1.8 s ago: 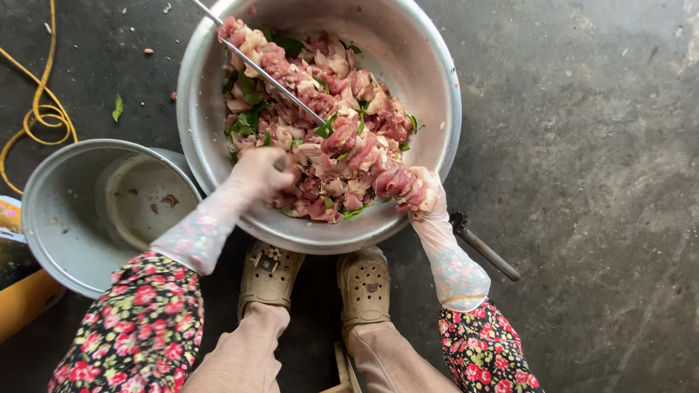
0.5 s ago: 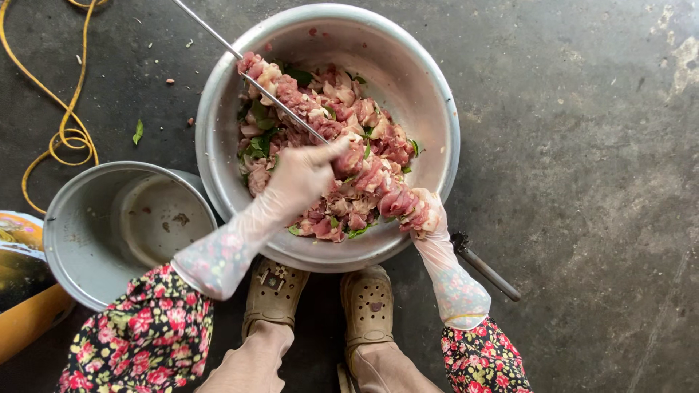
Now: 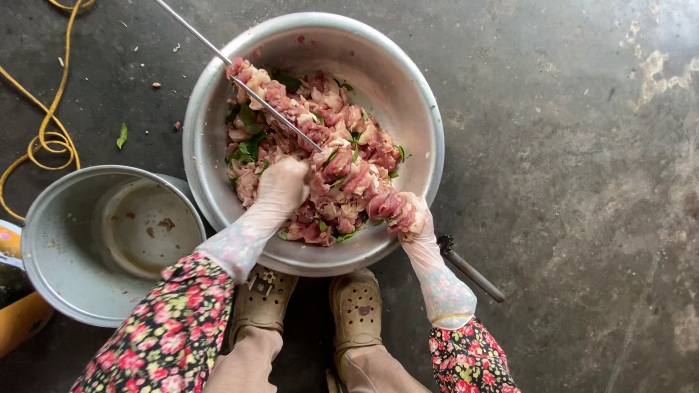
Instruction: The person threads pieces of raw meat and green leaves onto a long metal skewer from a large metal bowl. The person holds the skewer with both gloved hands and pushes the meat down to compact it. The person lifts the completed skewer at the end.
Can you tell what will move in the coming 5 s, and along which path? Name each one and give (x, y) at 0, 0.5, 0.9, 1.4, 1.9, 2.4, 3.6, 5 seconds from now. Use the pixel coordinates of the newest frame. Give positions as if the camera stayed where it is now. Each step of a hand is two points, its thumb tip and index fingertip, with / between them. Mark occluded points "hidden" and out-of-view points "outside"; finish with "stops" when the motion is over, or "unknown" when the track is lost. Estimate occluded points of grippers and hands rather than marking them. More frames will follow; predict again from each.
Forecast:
small fatty meat piece: hidden (259, 133) (239, 86) (337, 156) hidden hidden hidden hidden
pink raw meat strip: hidden hidden hidden hidden hidden (300, 191) (244, 83) (242, 106)
left hand: (310, 175)/(306, 178) (249, 132)/(254, 125) (239, 86)/(241, 73) (329, 159)/(338, 142) (311, 228)/(314, 228) (291, 202)/(290, 192) (249, 80)/(257, 76) (240, 98)/(246, 84)
right hand: (405, 201)/(394, 201) (405, 203)/(394, 207) (409, 201)/(398, 206) (415, 200)/(401, 204) (416, 199)/(409, 197) (416, 199)/(406, 198) (404, 204)/(394, 207) (409, 201)/(394, 209)

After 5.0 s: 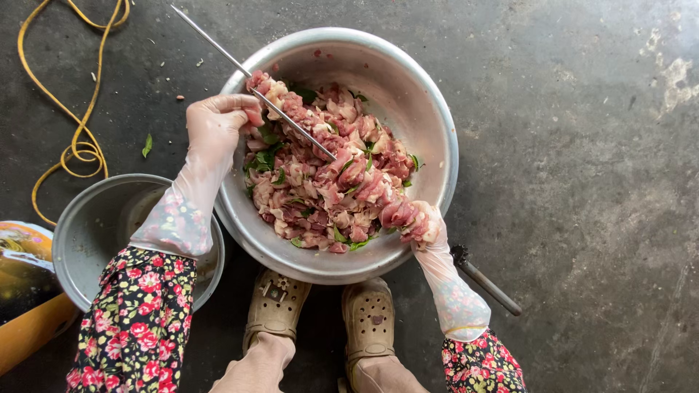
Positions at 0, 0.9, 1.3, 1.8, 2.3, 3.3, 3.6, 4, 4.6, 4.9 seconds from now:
pink raw meat strip: (252, 116) (341, 154) hidden hidden hidden hidden hidden hidden hidden hidden
green leaf: hidden hidden hidden hidden (266, 128) (255, 91) (334, 153) (326, 156) stops
long pink raw meat slice: hidden hidden hidden hidden hidden hidden hidden hidden (277, 182) (279, 166)
left hand: (250, 108)/(256, 96) (327, 158)/(341, 140) (284, 187)/(289, 188) (282, 179)/(284, 179) (263, 142)/(266, 130) (248, 88)/(249, 84) (321, 154)/(326, 148) (291, 200)/(294, 197) (279, 182)/(274, 176) (273, 148)/(278, 156)
right hand: (415, 208)/(400, 215) (423, 202)/(411, 202) (416, 210)/(407, 205) (417, 209)/(406, 207) (413, 209)/(401, 211) (418, 205)/(404, 210) (416, 213)/(406, 219) (418, 211)/(410, 207) (414, 211)/(408, 207) (417, 207)/(402, 216)

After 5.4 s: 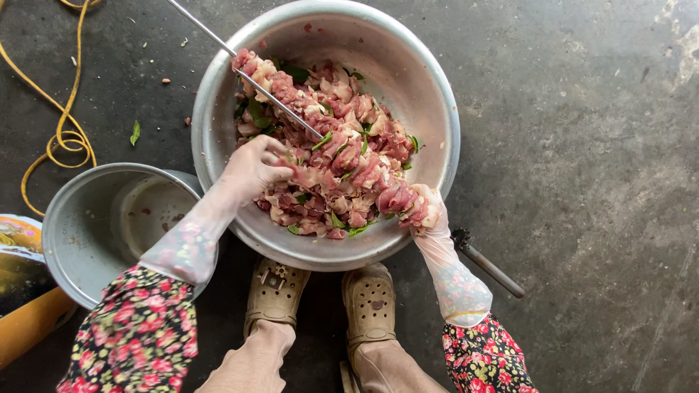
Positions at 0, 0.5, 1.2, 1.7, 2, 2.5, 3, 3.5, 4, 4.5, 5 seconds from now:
raw meat strip with fat: hidden hidden hidden (291, 160) (242, 102) (226, 69) (230, 82) (242, 72) (242, 80) (257, 92) (277, 97)
left hand: (289, 173)/(281, 157) (275, 179)/(275, 176) (289, 179)/(284, 174) (296, 167)/(286, 172) (246, 105)/(257, 107) (226, 63)/(241, 67) (220, 76)/(231, 68) (236, 71)/(245, 65) (239, 79)/(244, 64) (250, 93)/(253, 72) (249, 103)/(264, 120)
right hand: (417, 191)/(404, 192) (415, 194)/(403, 193) (414, 198)/(407, 195) (415, 195)/(405, 194) (410, 194)/(398, 200) (414, 192)/(399, 200) (412, 193)/(398, 199) (407, 197)/(393, 207) (407, 198)/(395, 205) (416, 195)/(403, 200) (421, 192)/(408, 192)

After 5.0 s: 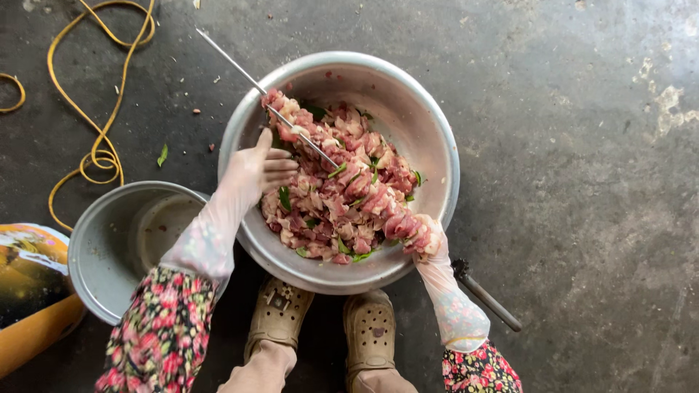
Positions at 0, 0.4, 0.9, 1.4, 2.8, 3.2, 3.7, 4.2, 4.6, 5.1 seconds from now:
raw meat strip with fat: (293, 132) (276, 127) (291, 129) (329, 168) hidden hidden hidden hidden hidden hidden
dark red raw meat piece: hidden hidden hidden hidden (263, 121) (251, 106) (266, 115) (331, 166) hidden hidden
left hand: (270, 136)/(281, 151) (269, 120)/(276, 112) (286, 124)/(297, 111) (278, 199)/(282, 201) (263, 128)/(262, 120) (247, 107)/(250, 101) (262, 118)/(271, 108) (322, 176)/(330, 147) (313, 231)/(321, 231) (324, 234)/(321, 236)
right hand: (422, 223)/(410, 224) (423, 225)/(410, 225) (425, 224)/(411, 225) (418, 226)/(409, 226) (421, 223)/(408, 228) (419, 226)/(406, 226) (419, 225)/(407, 230) (410, 233)/(409, 225) (405, 235)/(407, 225) (408, 228)/(405, 223)

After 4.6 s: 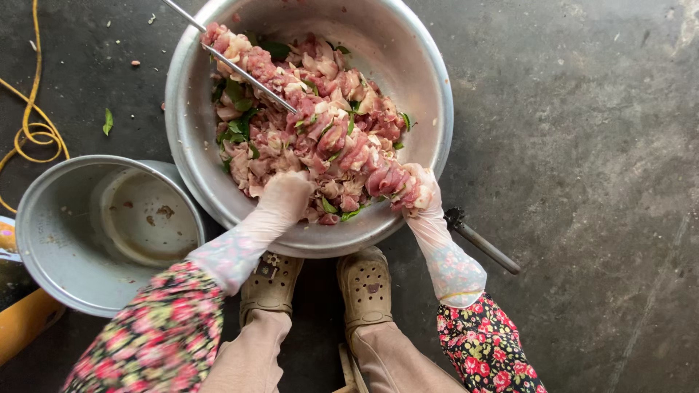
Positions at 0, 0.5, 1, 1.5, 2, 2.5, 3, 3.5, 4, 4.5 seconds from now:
red raw meat chunk: hidden hidden (270, 136) (210, 45) (260, 72) (298, 104) hidden hidden hidden hidden
left hand: (297, 188)/(305, 187) (309, 189)/(306, 191) (264, 127)/(277, 123) (216, 55)/(210, 39) (262, 81)/(271, 59) (295, 181)/(286, 178) (262, 180)/(268, 177) (272, 175)/(276, 173) (287, 194)/(288, 194) (224, 79)/(221, 69)
right hand: (396, 186)/(398, 175) (399, 178)/(396, 173) (405, 175)/(395, 174) (412, 175)/(399, 178) (415, 171)/(404, 170) (413, 172)/(406, 169) (412, 174)/(403, 171) (414, 172)/(404, 170) (409, 175)/(403, 171) (414, 171)/(401, 175)

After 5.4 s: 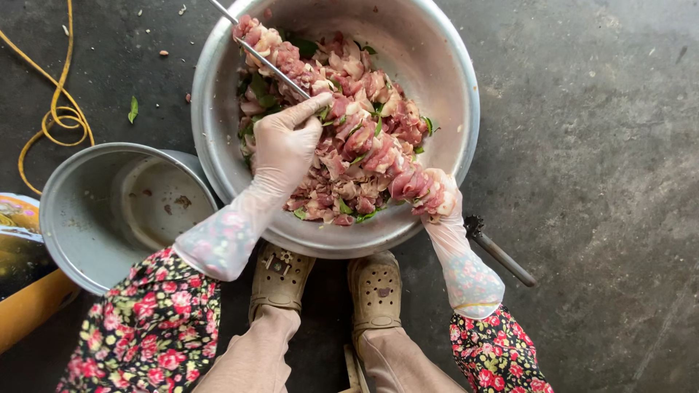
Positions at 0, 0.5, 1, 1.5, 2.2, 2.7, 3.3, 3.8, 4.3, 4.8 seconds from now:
pink and white raw meat piece: hidden hidden (254, 87) (235, 41) (244, 44) (309, 90) (305, 104) (313, 106) stops
small pink raw meat piece: hidden hidden hidden hidden hidden hidden hidden (272, 116) (227, 43) (237, 45)
left hand: (312, 112)/(322, 86) (297, 194)/(294, 195) (248, 67)/(258, 76) (229, 37)/(231, 29) (236, 46)/(254, 50) (301, 82)/(311, 73) (286, 179)/(286, 178) (270, 122)/(272, 110) (233, 39)/(230, 31) (241, 33)/(244, 22)
right hand: (436, 177)/(425, 175) (437, 182)/(424, 180) (431, 184)/(414, 186) (433, 186)/(415, 185) (432, 186)/(418, 186) (436, 181)/(424, 180) stops

